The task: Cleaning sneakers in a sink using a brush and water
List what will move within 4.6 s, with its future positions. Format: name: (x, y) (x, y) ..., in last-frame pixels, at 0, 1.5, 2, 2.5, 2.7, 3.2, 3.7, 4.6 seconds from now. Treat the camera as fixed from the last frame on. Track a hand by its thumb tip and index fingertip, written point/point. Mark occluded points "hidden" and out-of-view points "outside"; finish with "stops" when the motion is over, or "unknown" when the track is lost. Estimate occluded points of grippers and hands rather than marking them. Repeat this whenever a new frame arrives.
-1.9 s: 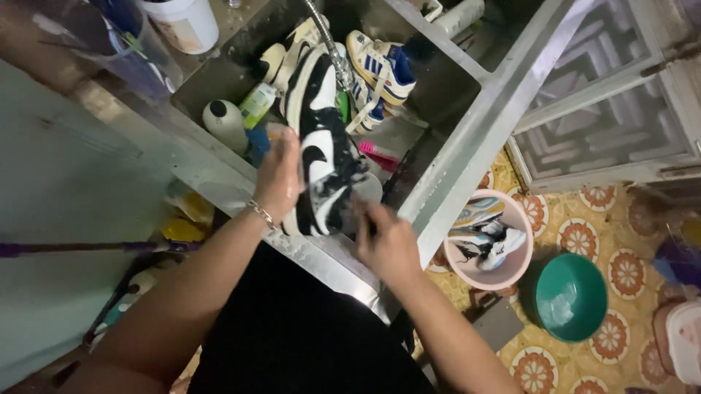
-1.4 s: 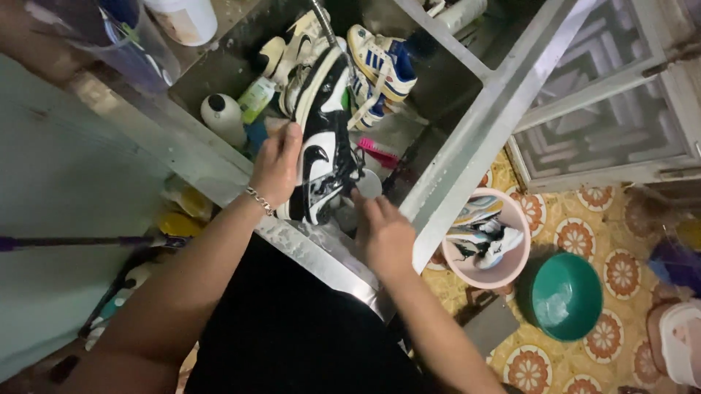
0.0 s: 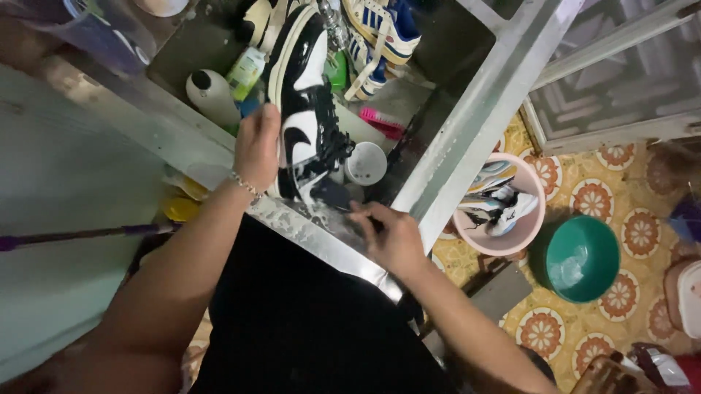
black and white sneaker: (306, 115) (327, 134) (330, 116) (335, 125) (336, 135) (330, 134) (350, 163) (352, 148)
black scrub brush: (342, 201) (360, 201) (347, 209) (352, 204) (348, 211) (369, 208) (380, 210) (382, 211)
left hand: (268, 104)/(283, 130) (291, 103)/(305, 117) (309, 97)/(310, 93) (301, 111)/(311, 123) (305, 119)/(321, 128) (299, 104)/(331, 128) (333, 135)/(343, 150) (320, 130)/(344, 155)
right hand: (352, 218)/(355, 220) (354, 190)/(357, 198) (344, 215)/(345, 226) (359, 194)/(355, 198) (350, 207)/(347, 213) (358, 206)/(364, 185) (397, 184)/(386, 192) (398, 198)/(391, 202)

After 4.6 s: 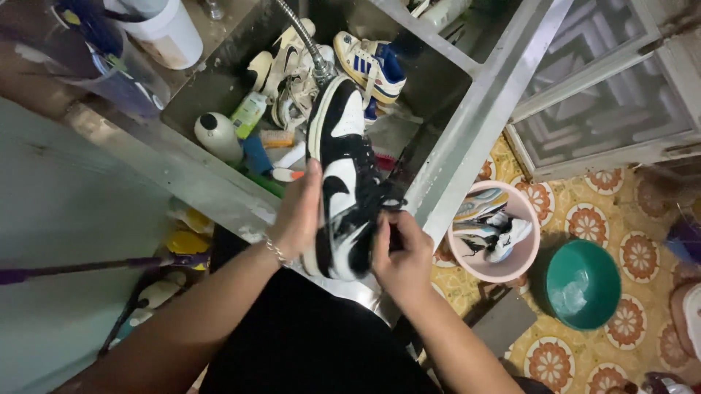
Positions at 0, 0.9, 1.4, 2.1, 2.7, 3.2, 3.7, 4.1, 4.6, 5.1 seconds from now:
black and white sneaker: (345, 178) (320, 152) (316, 160) (316, 182) (354, 147) (347, 135) (362, 109) (368, 109) (370, 95) (367, 105)
black scrub brush: (375, 235) (365, 233) (356, 237) (328, 184) (311, 152) hidden hidden hidden hidden hidden
left hand: (316, 163)/(339, 185) (300, 140)/(312, 128) (278, 155)/(288, 145) (306, 154)/(314, 157) outside (309, 110)/(302, 116) (355, 135)/(336, 141) (354, 99)/(347, 115) (361, 87)/(349, 113) (365, 92)/(346, 107)
right hand: (388, 223)/(382, 227) (367, 228)/(360, 236) (358, 245)/(349, 254) (350, 140)/(341, 164) (377, 110)/(388, 127) (363, 94)/(387, 117) (374, 84)/(381, 96) (350, 80)/(390, 86) (356, 73)/(399, 71) (366, 73)/(385, 86)

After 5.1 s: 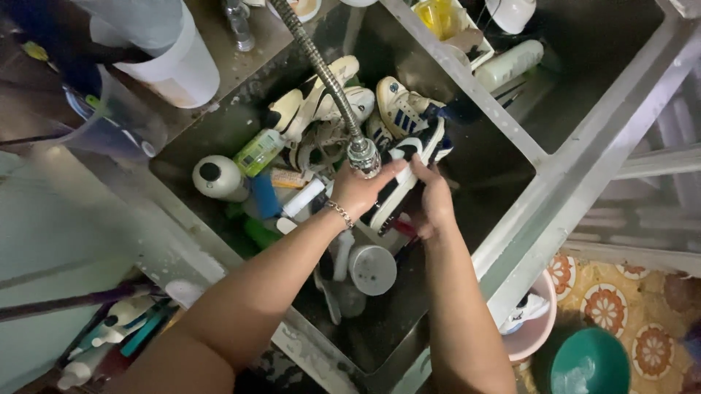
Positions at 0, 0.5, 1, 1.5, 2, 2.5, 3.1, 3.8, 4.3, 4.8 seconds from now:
black and white sneaker: (403, 175) (402, 172) (399, 173) (398, 169) (407, 157) (422, 158) (461, 162) (464, 154) (437, 161) (363, 216)
left hand: (405, 163)/(377, 166) (399, 153)/(375, 163) (401, 150)/(374, 158) (403, 155)/(368, 149) (392, 143)/(370, 149) (386, 141)/(372, 153) (396, 177)/(402, 165) (381, 188)/(383, 175) (343, 158)/(347, 150) (352, 146)/(359, 149)
right hand: (413, 146)/(429, 153) (417, 139)/(434, 150) (413, 146)/(423, 154) (416, 142)/(420, 148) (394, 136)/(409, 141) (415, 135)/(448, 171) (445, 136)/(486, 161) (424, 128)/(500, 167) (394, 153)/(477, 166) (318, 240)/(389, 207)

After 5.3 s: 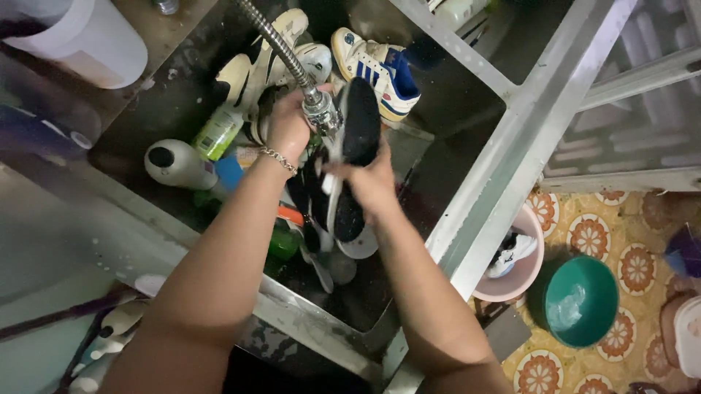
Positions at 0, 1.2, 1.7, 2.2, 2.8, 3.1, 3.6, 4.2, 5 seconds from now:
black and white sneaker: (346, 162) (335, 159) (339, 149) (349, 142) (345, 139) (353, 130) (368, 111) (375, 106) (393, 100)
left hand: (325, 106)/(332, 87) (298, 123)/(305, 131) (302, 115)/(319, 109) (346, 121)/(343, 76) (340, 133)/(343, 77) (313, 171)/(294, 75) (325, 147)/(323, 152) (317, 146)/(308, 131) (327, 149)/(328, 157)
right hand: (322, 166)/(381, 137) (376, 99)/(370, 130) (382, 93)/(374, 117) (393, 88)/(378, 120) (388, 87)/(373, 113) (394, 88)/(376, 108) (412, 68)/(396, 91) (420, 78)/(399, 82) (447, 72)/(434, 95)

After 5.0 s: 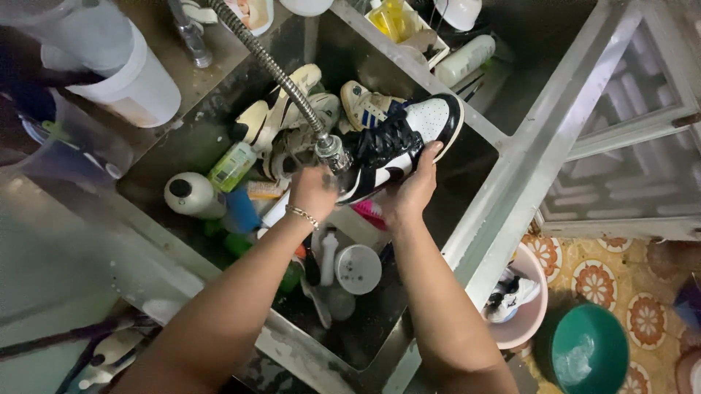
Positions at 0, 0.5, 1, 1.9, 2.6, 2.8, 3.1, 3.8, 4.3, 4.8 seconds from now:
black and white sneaker: (394, 144) (365, 150) (369, 163) (370, 155) (377, 166) (380, 158) (414, 133) (361, 194) (316, 167) (350, 185)
left hand: (332, 185)/(333, 193) (316, 168)/(327, 181) (350, 158)/(350, 171) (342, 168)/(336, 169) (370, 144)/(339, 142) (367, 146)/(340, 147) (374, 167)/(355, 178) (340, 165)/(334, 159) (296, 129)/(296, 156) (328, 153)/(331, 154)
right hand: (440, 124)/(431, 141) (362, 144)/(399, 129) (362, 141)/(388, 148) (345, 159)/(403, 137) (380, 127)/(404, 148) (375, 122)/(406, 138) (383, 143)/(457, 123) (426, 190)/(361, 200) (369, 155)/(356, 166) (406, 171)/(381, 181)

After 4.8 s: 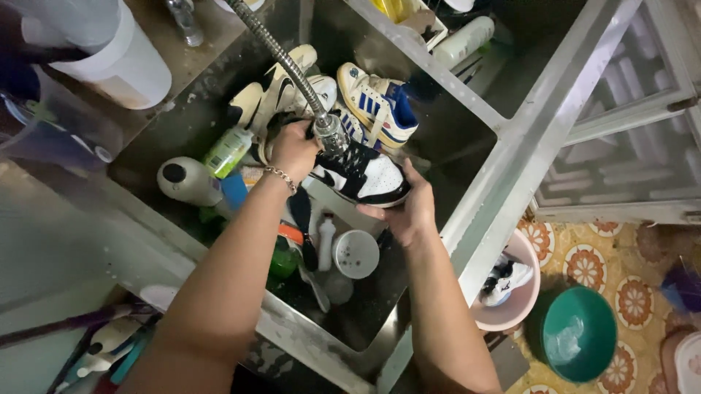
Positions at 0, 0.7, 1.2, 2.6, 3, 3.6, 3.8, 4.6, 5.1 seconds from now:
black and white sneaker: (348, 169) (359, 203) (364, 215) (504, 217) (491, 268) hidden hidden hidden hidden
white sneaker with blue stripes: (378, 105) (378, 105) (378, 105) (378, 105) (378, 105) (378, 105) (378, 105) (420, 205) (371, 218)
left hand: (326, 137)/(329, 138) (330, 144)/(332, 134) (342, 158)/(335, 160) unknown
right hand: (405, 154)/(380, 165) (391, 219)/(368, 221) (400, 226)/(373, 223) (514, 317)/(517, 257) (493, 284)/(493, 280) (437, 262)/(435, 260) (446, 280)/(443, 279) (428, 269)/(458, 230) (354, 222)/(352, 215)

